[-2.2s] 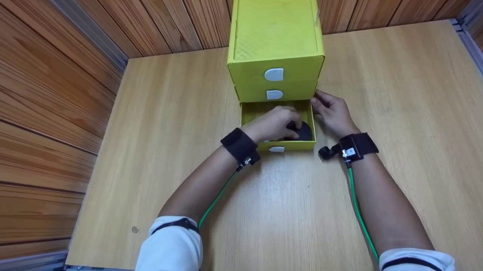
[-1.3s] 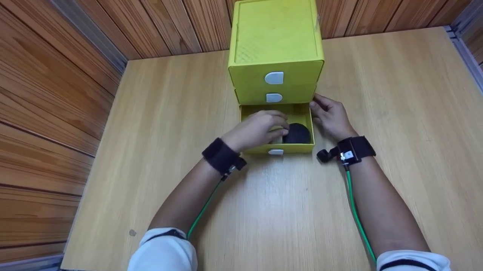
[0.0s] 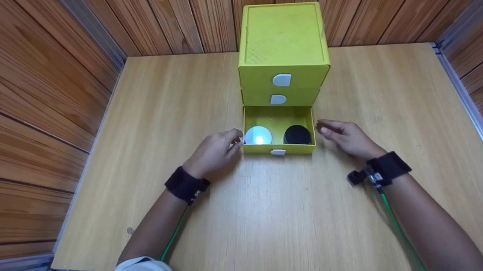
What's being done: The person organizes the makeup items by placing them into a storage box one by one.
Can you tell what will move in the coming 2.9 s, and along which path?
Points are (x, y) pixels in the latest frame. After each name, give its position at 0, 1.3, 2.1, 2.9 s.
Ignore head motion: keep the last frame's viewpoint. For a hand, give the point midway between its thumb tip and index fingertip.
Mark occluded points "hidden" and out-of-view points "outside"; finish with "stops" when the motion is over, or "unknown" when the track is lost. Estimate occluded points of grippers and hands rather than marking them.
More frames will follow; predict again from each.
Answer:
yellow plastic drawer with white handle: (278, 132) (279, 133) (279, 129) (278, 121)

